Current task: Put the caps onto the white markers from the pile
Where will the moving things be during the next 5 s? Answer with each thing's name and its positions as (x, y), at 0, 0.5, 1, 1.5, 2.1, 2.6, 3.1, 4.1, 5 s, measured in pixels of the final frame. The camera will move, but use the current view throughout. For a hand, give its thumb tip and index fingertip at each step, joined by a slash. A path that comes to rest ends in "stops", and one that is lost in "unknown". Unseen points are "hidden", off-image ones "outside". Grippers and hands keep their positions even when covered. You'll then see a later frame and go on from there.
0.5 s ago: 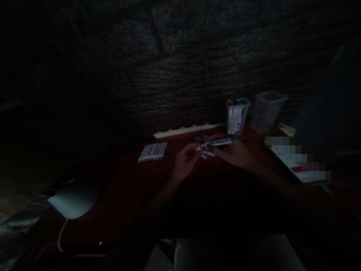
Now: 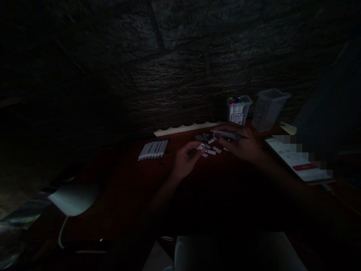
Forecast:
white marker: (228, 135) (230, 130) (236, 126) (223, 125) (231, 128) (222, 139) (238, 125) (240, 123) (215, 138)
right hand: (218, 139)/(213, 133) (219, 134)/(217, 128) (218, 130)/(219, 136) (216, 135)/(220, 118) (214, 136)/(212, 141) (210, 146)/(206, 147) (221, 130)/(218, 131) (224, 126)/(223, 133) (209, 143)/(209, 146)

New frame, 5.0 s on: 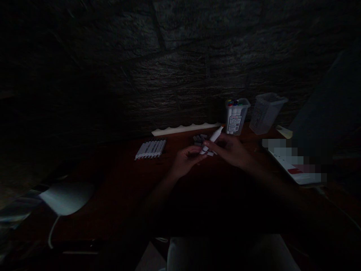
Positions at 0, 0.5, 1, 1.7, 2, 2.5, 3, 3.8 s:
white marker: (213, 139) (212, 141) (180, 133) (181, 136) (187, 137) (198, 142) (198, 144) (207, 150)
white marker cap: (203, 151) (196, 151) hidden hidden hidden (187, 148) (188, 150) (196, 154)
white marker cap: hidden hidden hidden hidden hidden (210, 136) (208, 140) (219, 146)
left hand: (207, 157)/(205, 151) (203, 153)/(202, 147) (184, 137)/(187, 137) (183, 137)/(186, 140) (187, 140)/(189, 143) (196, 147)/(197, 147) (197, 149)/(198, 147) (204, 155)/(204, 154)
right hand: (207, 144)/(206, 146) (205, 145)/(208, 153) (217, 139)/(216, 140) (201, 153)/(199, 152) (208, 148)/(203, 144) (214, 132)/(210, 136) (212, 136)/(208, 141) (217, 128)/(215, 146)

